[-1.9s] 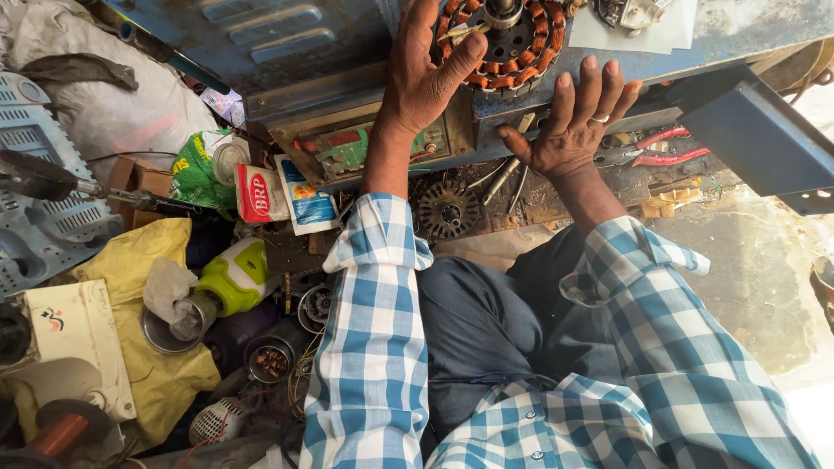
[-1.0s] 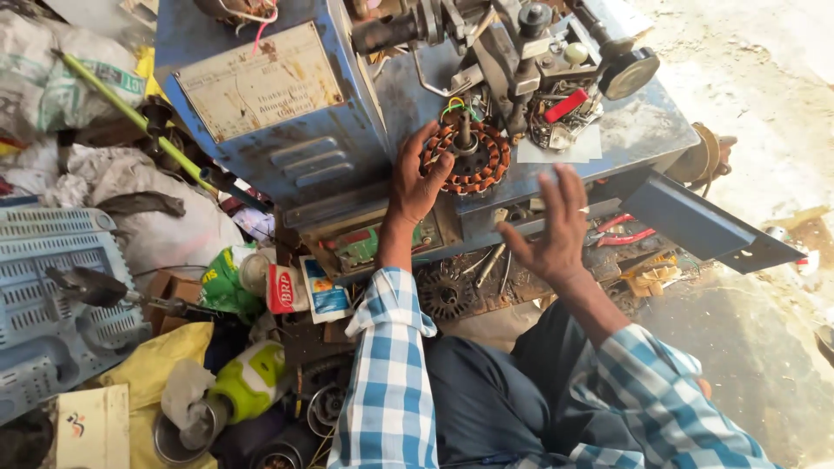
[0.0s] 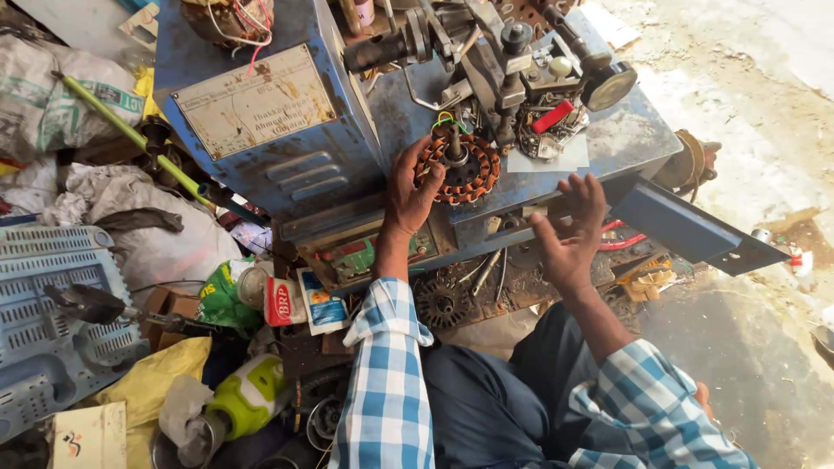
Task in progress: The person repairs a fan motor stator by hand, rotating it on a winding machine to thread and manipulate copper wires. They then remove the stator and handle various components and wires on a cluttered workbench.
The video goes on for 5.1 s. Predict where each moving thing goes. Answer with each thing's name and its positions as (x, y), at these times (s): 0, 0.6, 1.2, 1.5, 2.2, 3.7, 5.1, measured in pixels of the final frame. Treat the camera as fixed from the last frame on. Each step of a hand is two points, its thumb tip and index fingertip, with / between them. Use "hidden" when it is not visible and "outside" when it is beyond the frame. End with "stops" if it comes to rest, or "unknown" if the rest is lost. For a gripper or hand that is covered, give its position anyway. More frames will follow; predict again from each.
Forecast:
right hand: (533, 217)/(588, 176) (532, 228)/(570, 182) (523, 231)/(564, 182) (521, 221)/(553, 179) (446, 213)/(473, 150) (453, 221)/(475, 144) (452, 211)/(477, 147)

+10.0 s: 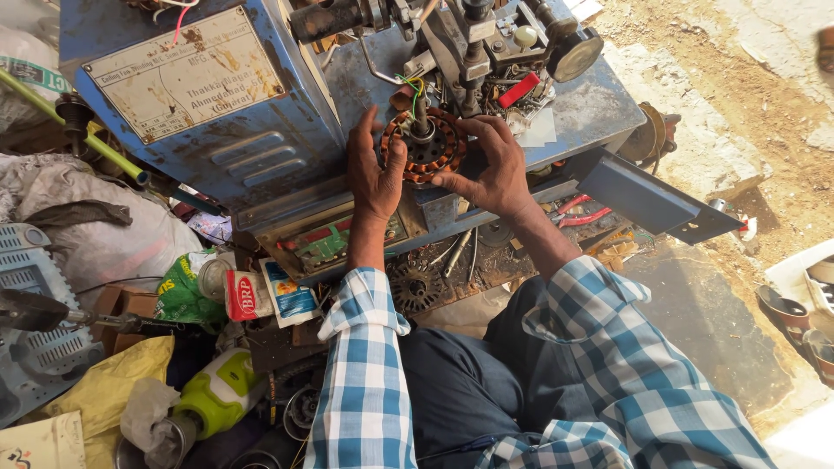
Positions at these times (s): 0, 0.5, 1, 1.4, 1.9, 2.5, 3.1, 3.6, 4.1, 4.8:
left hand: (398, 143)/(373, 107) (408, 153)/(376, 109) (442, 175)/(382, 106) (445, 179)/(380, 105) (424, 162)/(375, 105) (420, 160)/(374, 105) (417, 158)/(375, 111) (424, 163)/(372, 109) (440, 181)/(377, 107) (445, 181)/(378, 111)
right hand: (434, 186)/(462, 122) (434, 183)/(464, 121) (440, 168)/(461, 120) (443, 157)/(461, 120) (443, 161)/(464, 119) (432, 183)/(460, 121) (431, 186)/(459, 120) (432, 186)/(460, 119) (435, 180)/(461, 120) (436, 172)/(459, 122)

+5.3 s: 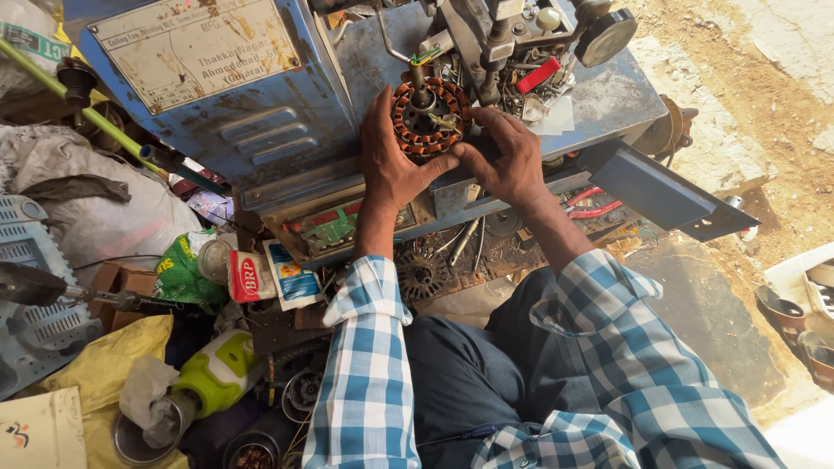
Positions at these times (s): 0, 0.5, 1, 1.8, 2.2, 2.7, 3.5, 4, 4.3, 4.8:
left hand: (459, 158)/(389, 88) (445, 151)/(378, 84) (451, 157)/(382, 85) (444, 159)/(382, 91) (447, 160)/(384, 88) (444, 162)/(386, 86) (439, 161)/(381, 86) (444, 167)/(391, 90) (448, 176)/(400, 91) (452, 173)/(403, 91)

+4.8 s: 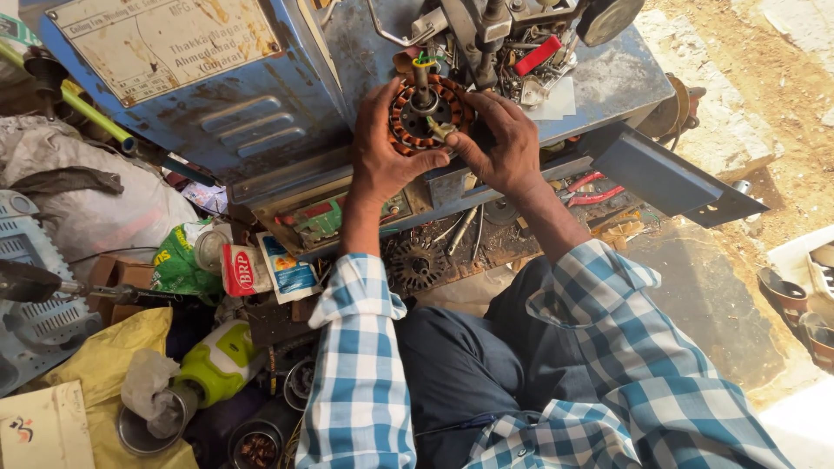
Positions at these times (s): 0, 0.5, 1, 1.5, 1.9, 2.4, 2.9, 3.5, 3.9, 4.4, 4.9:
left hand: (448, 162)/(396, 77) (446, 159)/(391, 76) (436, 146)/(396, 77) (423, 134)/(390, 72) (405, 125)/(386, 76) (390, 121)/(378, 74) stops
right hand: (446, 142)/(472, 95) (450, 139)/(474, 92) (453, 139)/(476, 93) (456, 134)/(480, 93) (447, 146)/(477, 94) (448, 146)/(476, 105) (473, 112)/(486, 90) (489, 108)/(488, 92) (499, 100)/(491, 85) (507, 104)/(495, 89) (531, 102)/(510, 84)

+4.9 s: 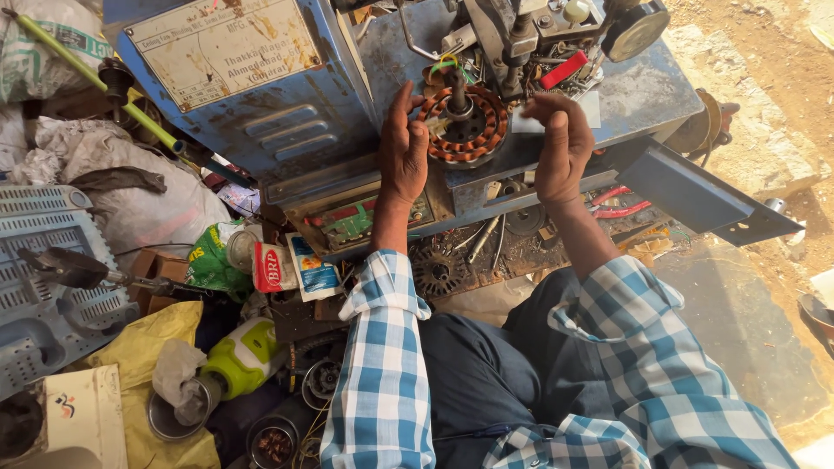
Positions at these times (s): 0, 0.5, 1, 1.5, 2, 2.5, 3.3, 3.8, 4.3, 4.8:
left hand: (419, 127)/(409, 83) (419, 125)/(409, 82) (425, 125)/(410, 82) (482, 189)/(437, 89) (464, 155)/(425, 88) (452, 139)/(417, 85) (469, 160)/(421, 86) (436, 152)/(408, 88) (431, 143)/(399, 89) (426, 129)/(399, 91)
right hand: (559, 115)/(539, 98) (533, 114)/(529, 95) (519, 115)/(525, 96) (486, 177)/(511, 109) (480, 155)/(504, 108) (488, 153)/(506, 116) (492, 151)/(507, 119) (491, 147)/(508, 116) stops

